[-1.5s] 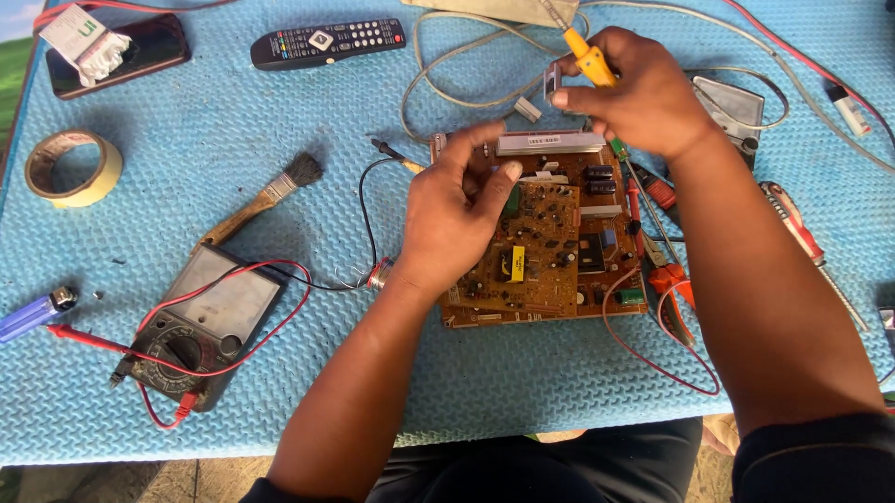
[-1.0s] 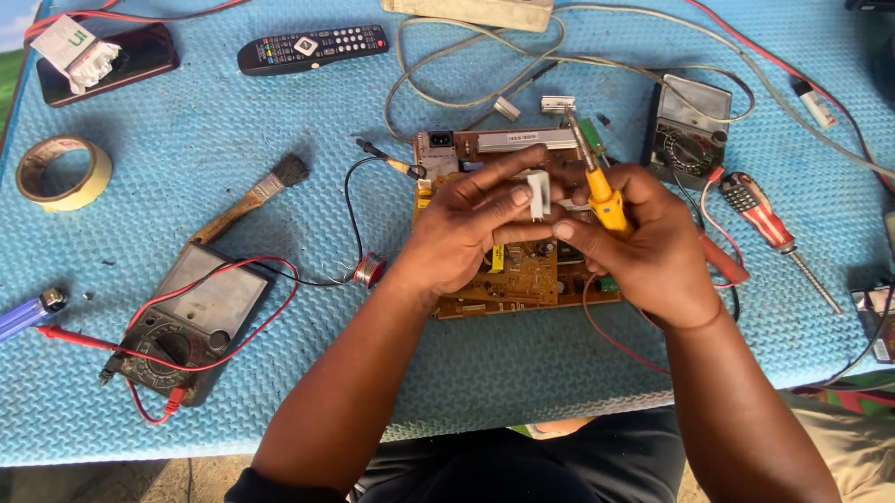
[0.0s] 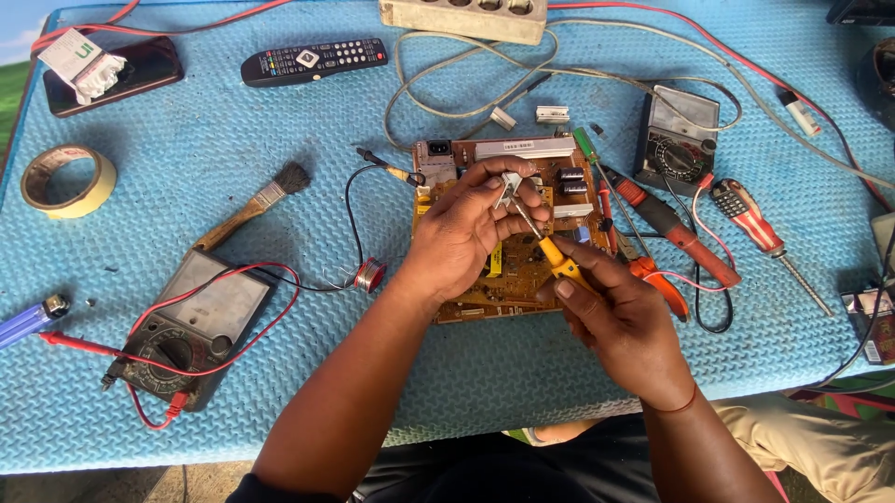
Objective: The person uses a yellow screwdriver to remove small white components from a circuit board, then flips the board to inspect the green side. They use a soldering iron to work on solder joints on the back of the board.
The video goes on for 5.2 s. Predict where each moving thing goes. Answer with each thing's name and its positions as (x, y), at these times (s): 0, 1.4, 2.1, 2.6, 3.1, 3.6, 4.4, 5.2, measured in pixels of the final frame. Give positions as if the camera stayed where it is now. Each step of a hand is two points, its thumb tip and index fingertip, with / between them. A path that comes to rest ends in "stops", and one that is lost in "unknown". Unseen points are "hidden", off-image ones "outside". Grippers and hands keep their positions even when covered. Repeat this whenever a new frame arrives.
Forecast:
yellow screwdriver: (558, 258) (534, 276) (524, 279) (515, 269) (546, 253) (559, 243) (560, 236) (558, 228)
small silver heat sink: (508, 189) (510, 187) (500, 199) (498, 194) (496, 188) (502, 180) (491, 174) (487, 172)
left hand: (499, 182)/(528, 173) (502, 188)/(532, 178) (486, 179)/(511, 215) (485, 179)/(490, 200) (490, 193)/(519, 187) (490, 188)/(526, 153) (481, 184)/(514, 148) (476, 180)/(509, 146)
right hand: (564, 286)/(558, 242) (551, 299)/(528, 253) (539, 304)/(520, 258) (523, 286)/(508, 242) (560, 268)/(567, 229) (575, 261)/(570, 229) (562, 259)/(581, 203) (583, 242)/(566, 225)

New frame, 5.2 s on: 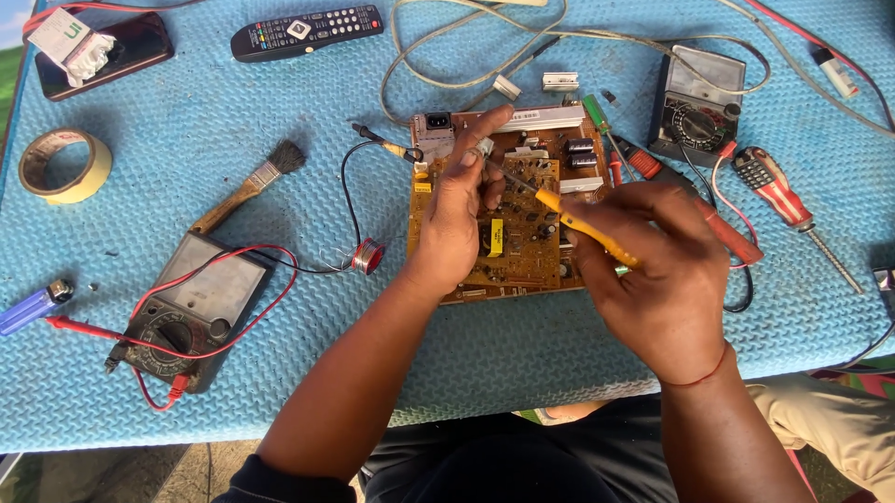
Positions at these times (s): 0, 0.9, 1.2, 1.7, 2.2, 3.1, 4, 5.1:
yellow screwdriver: (559, 205) (556, 207) (557, 202) (558, 201) (577, 200) (560, 160) (550, 55) (529, 142)
small silver heat sink: (484, 147) (483, 149) (479, 145) (479, 145) (467, 145) (473, 165) (454, 129) (456, 126)
left hand: (471, 155)/(508, 118) (470, 154)/(504, 116) (464, 151)/(503, 113) (465, 152)/(499, 112) (475, 168)/(487, 116) (519, 173)/(505, 158) (454, 126)/(471, 118) (449, 132)/(462, 97)
right hand: (586, 221)/(567, 203) (581, 225)/(581, 178) (588, 217)/(584, 192) (578, 225)/(582, 195) (593, 227)/(607, 192) (524, 193)/(531, 170) (542, 75)/(560, 81) (529, 157)/(514, 123)

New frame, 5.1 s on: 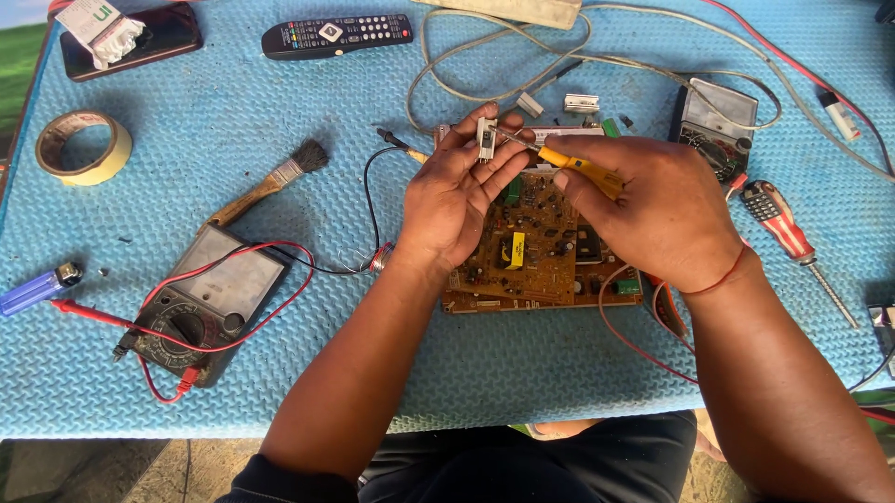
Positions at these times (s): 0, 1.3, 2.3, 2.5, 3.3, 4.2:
yellow screwdriver: (562, 159) (581, 181) (539, 161) (577, 156) (621, 201) (622, 211)
small silver heat sink: (485, 138) (511, 169) (473, 141) (479, 151) hidden hidden
small black transistor: (487, 138) (500, 181) (503, 160) (525, 162) (559, 196) (561, 205)
left hand: (478, 143)/(493, 110) (500, 162)/(526, 145) (470, 147)/(470, 117) (475, 151)/(478, 125) (544, 191)/(557, 179) (553, 199)/(568, 183)
right hand: (561, 173)/(548, 140) (588, 192)/(570, 167) (503, 172)/(522, 157) (530, 179)/(541, 164) (563, 218)/(565, 197) (571, 226)/(563, 208)

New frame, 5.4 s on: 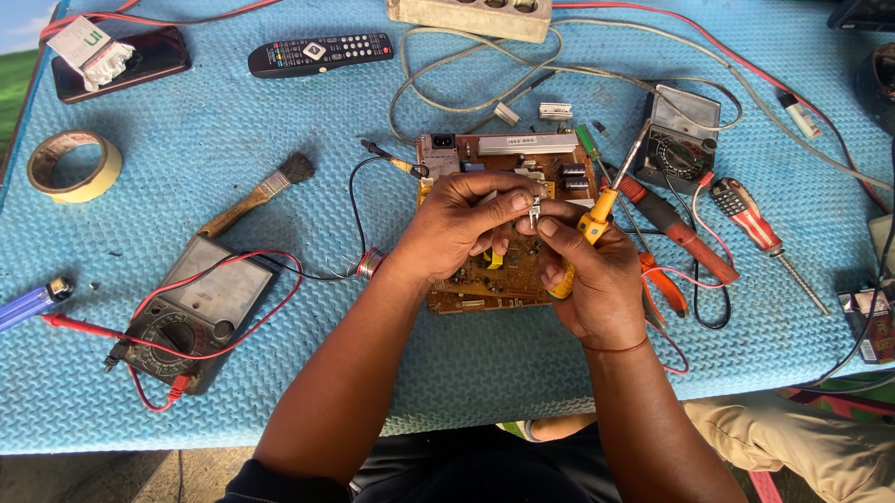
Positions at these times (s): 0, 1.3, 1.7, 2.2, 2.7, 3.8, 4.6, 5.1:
yellow screwdriver: (598, 214) (522, 110) (529, 73) (550, 92) (575, 78) (606, 244) (591, 325) (583, 339)
small silver heat sink: hidden (481, 158) (504, 106) (491, 107) (491, 107) (491, 107) (491, 107) hidden
ribbed silver heat sink: (555, 110) hidden hidden (547, 116) (528, 121) (481, 170) (436, 121) hidden
small black transistor: (534, 212) hidden hidden hidden hidden (596, 129) stops
left hand: (526, 198)/(539, 186) (490, 167)/(443, 87) (440, 144)/(402, 95) (421, 137)/(410, 110) (485, 154)/(468, 111) (464, 139)/(510, 132) (451, 128)/(456, 117) (488, 123)/(528, 92)
right hand: (546, 227)/(540, 208) (492, 144)/(490, 130) (507, 103)/(517, 96) (538, 120)/(555, 98) (537, 109)/(525, 90) (597, 271)/(603, 235) (575, 338)/(582, 309) (567, 352)/(580, 324)

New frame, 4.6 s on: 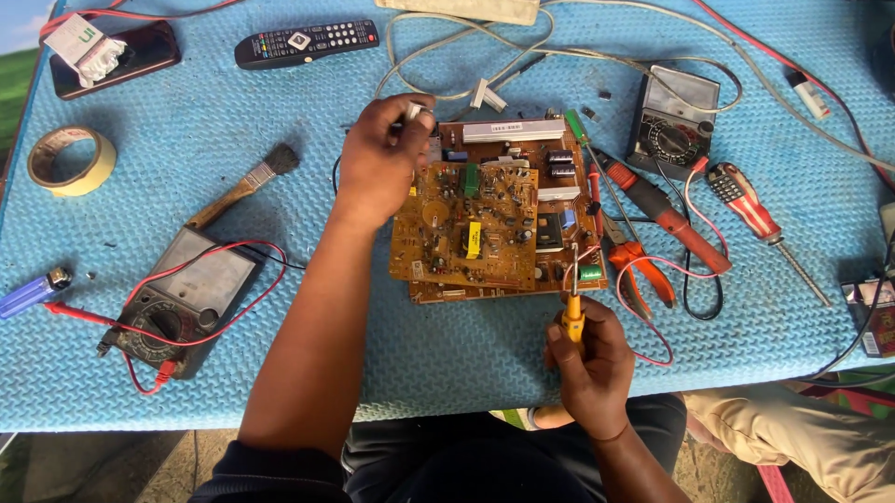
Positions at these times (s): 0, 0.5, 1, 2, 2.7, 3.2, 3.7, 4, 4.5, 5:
yellow screwdriver: (573, 317) (569, 330) (566, 329) (562, 328) (578, 322) (583, 322) (577, 320) (641, 310) (743, 264) (736, 273)
small silver heat sink: (478, 94) hidden hidden (561, 68) (550, 71) stops
ribbed silver heat sink: (415, 112) hidden hidden (548, 80) (536, 78) stops
small silver heat sink: (494, 101) (494, 101) (494, 105) (575, 74) (565, 81) stops
left hand: (427, 118)/(434, 107) (474, 111)/(515, 79) (490, 113)/(491, 105) (569, 52)/(566, 17) unknown
right hand: (556, 330)/(565, 302) (550, 345)/(565, 316) (548, 345)/(561, 320) (546, 341)/(559, 319) (564, 337)/(577, 310) (569, 339)/(585, 305) (562, 339)/(572, 308) (645, 337)/(644, 315) (729, 277)/(751, 255) (733, 289)/(751, 265)

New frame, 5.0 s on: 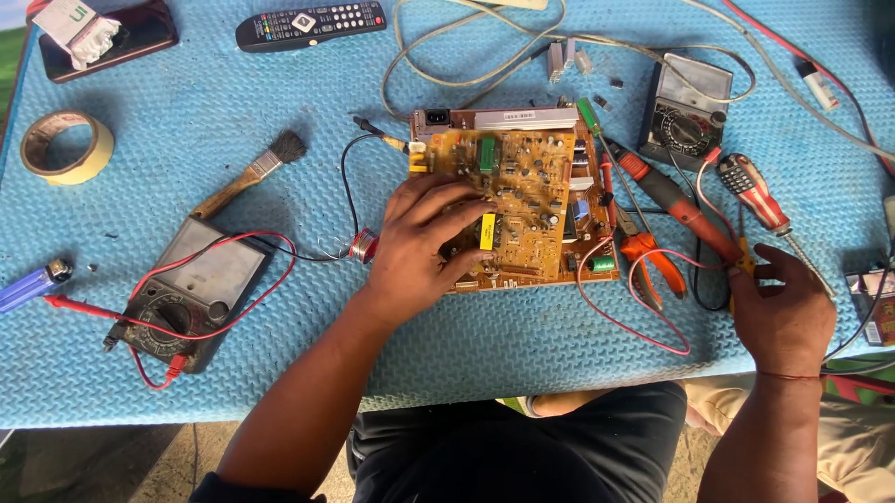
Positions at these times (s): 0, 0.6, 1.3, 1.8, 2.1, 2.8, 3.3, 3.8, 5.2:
yellow circuit board with green underside: (489, 204) (511, 206) (530, 210) (521, 216) (537, 212) (485, 260) (478, 262) (479, 265) (560, 240)
left hand: (488, 247)/(487, 208) (499, 263)/(512, 232) (452, 215)/(440, 155) (473, 239)/(449, 166) (471, 241)/(445, 149) (474, 231)/(463, 214) (471, 233)/(465, 215) (477, 228)/(480, 214) (504, 284)/(479, 214)
right hand: (739, 272)/(756, 249) (591, 264)/(596, 218) (582, 250)/(579, 223) (570, 254)/(577, 218) (561, 282)/(582, 240) (526, 319)/(508, 326) (524, 319)/(499, 330) (530, 320)/(508, 328) (544, 297)/(557, 264)

